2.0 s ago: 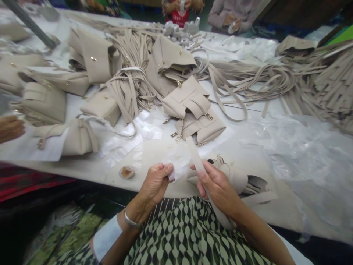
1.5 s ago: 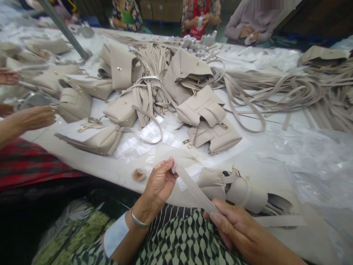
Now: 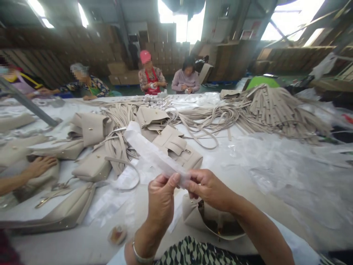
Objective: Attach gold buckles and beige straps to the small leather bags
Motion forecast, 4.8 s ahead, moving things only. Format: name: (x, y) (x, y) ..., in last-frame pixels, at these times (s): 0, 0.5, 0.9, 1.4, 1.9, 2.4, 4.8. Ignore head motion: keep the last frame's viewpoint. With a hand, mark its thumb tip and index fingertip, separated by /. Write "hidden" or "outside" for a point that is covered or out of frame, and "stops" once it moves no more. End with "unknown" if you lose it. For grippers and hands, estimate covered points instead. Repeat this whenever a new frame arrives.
beige leather strap: (174, 172) (206, 174) (228, 187) (239, 187) (232, 199) (229, 192) (204, 182)
clear plastic sleeve: (154, 155) (197, 166) (203, 164) (223, 175) (223, 192) (197, 166) (198, 179)
left hand: (175, 173)/(174, 176) (209, 177)/(205, 184) (212, 167)/(207, 172) (246, 189)/(244, 194) (208, 175)/(225, 181) (201, 158)/(206, 165) unknown
right hand: (184, 183)/(189, 191) (218, 191)/(215, 193) (240, 199)/(240, 210) (255, 192)/(246, 196) (248, 217)/(252, 229) (245, 205)/(248, 219) (214, 188)/(217, 192)

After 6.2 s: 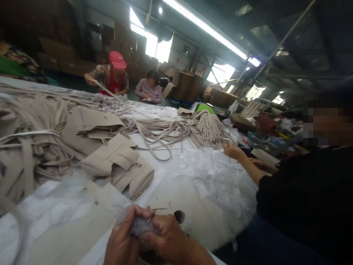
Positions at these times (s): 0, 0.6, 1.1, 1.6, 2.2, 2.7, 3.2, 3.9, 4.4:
beige leather strap: (116, 208) (132, 214) (114, 216) (123, 216) (111, 231) (126, 221) (136, 221) (140, 228) (131, 230)
clear plastic sleeve: (138, 223) (136, 216) (132, 217) (156, 219) (140, 226) (159, 228) (173, 224) (172, 228) (166, 229)
left hand: (135, 206)/(139, 214) (135, 213)/(149, 199) (83, 200)/(95, 195) (72, 206)/(87, 196) (77, 208)/(96, 199) (68, 211)/(84, 203) (86, 215)/(100, 208) (114, 217)/(120, 220) (111, 222)/(119, 221)
right hand: (142, 238)/(154, 240) (153, 235)/(157, 233) (143, 232)/(145, 234) (168, 219)/(176, 231) (133, 231)/(132, 208) (162, 230)/(170, 232) (174, 219)/(173, 218) (178, 224)/(177, 228) (175, 215)/(158, 201)

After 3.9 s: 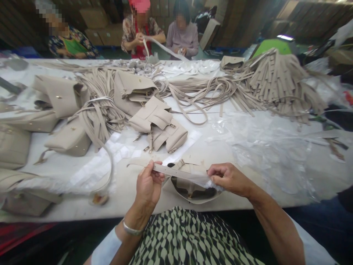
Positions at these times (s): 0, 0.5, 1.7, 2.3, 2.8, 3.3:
beige leather strap: (175, 173) (168, 172) (206, 154) (222, 159) (194, 167) (191, 165)
clear plastic sleeve: (205, 181) (199, 180) (269, 186) (285, 194) (255, 178) (255, 178)
gold buckle: hidden hidden (181, 161) (186, 153) (178, 163) (180, 161)
left hand: (155, 160)/(159, 163) (151, 162)/(158, 163) (179, 159)/(178, 154) (185, 159)/(184, 155) (172, 160)/(179, 161) (181, 166)/(184, 156)
right hand: (212, 179)/(211, 182) (210, 170)/(192, 155) (202, 154)/(198, 160) (224, 162)/(221, 166) (196, 166)/(197, 174) (194, 164)/(193, 172)

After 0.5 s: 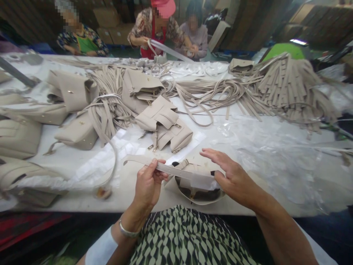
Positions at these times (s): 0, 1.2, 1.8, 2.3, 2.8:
beige leather strap: (174, 171) (213, 156) (229, 162) (199, 169) (197, 166)
clear plastic sleeve: (204, 182) (277, 193) (293, 203) (261, 184) (261, 184)
gold buckle: hidden (186, 161) (191, 154) (184, 163) (186, 161)
left hand: (158, 160)/(164, 162) (185, 159)/(184, 154) (190, 160)/(189, 155) (179, 160)/(185, 161) (187, 166)/(190, 157)
right hand: (218, 172)/(199, 155) (209, 156)/(204, 161) (232, 165)/(227, 169) (202, 167)/(202, 176) (200, 165)/(198, 174)

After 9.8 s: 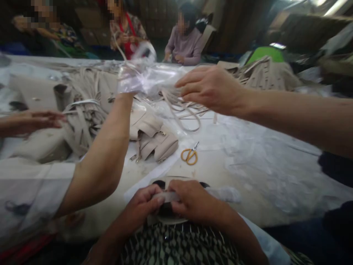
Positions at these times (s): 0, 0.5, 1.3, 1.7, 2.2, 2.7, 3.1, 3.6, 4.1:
beige leather strap: (170, 197) (172, 194) (178, 190) (170, 181) (163, 171) (163, 172) (159, 167) (181, 160) (173, 158)
clear plastic sleeve: (223, 194) (214, 192) (201, 189) (221, 183) hidden hidden hidden hidden (192, 197)
gold buckle: hidden (175, 194) (176, 192) (176, 182) (169, 177) (174, 179) (178, 181) (180, 184) (178, 185)
left hand: (165, 200)/(159, 208) (162, 196)/(158, 202) (163, 190)/(161, 198) (165, 179)/(161, 186) (153, 166)/(155, 167) (174, 184)/(175, 187) (170, 190)/(174, 185) (171, 191)/(174, 189) (170, 191)/(174, 190)
right hand: (168, 174)/(169, 172) (186, 201)/(174, 187) (194, 197)/(184, 183) (175, 189)/(171, 182) (172, 178)/(171, 176) (174, 179)/(173, 174) (178, 176)/(177, 177) (178, 177)/(177, 179) (176, 179)/(184, 185)

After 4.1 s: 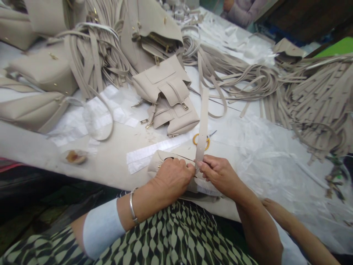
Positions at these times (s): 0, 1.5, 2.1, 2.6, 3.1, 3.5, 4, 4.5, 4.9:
beige leather strap: (202, 140) (181, 154) (183, 161) (189, 171) (182, 175) (181, 172) (165, 170) (155, 176) (173, 164)
clear plastic sleeve: (208, 188) hidden hidden (229, 187) (235, 192) (226, 188) (203, 187) (188, 189) (196, 181)
gold buckle: (195, 169) (195, 170) (194, 167) (194, 175) (191, 178) (194, 178) (184, 178) (182, 190) (183, 178)
left hand: (186, 172)/(188, 171) (189, 170)/(189, 170) (194, 176)/(193, 166) (195, 185)/(195, 169) (188, 173)/(188, 177) (191, 172)/(189, 177) (180, 173)/(179, 177) (181, 189)/(180, 176) (176, 189)/(180, 170)
right hand: (198, 163)/(206, 174) (202, 173)/(204, 182) (213, 163)/(209, 168) (221, 198)/(222, 193) (228, 203)/(226, 197) (218, 196)/(221, 190) (196, 193)/(201, 189) (185, 196)/(182, 187) (187, 186)/(189, 179)

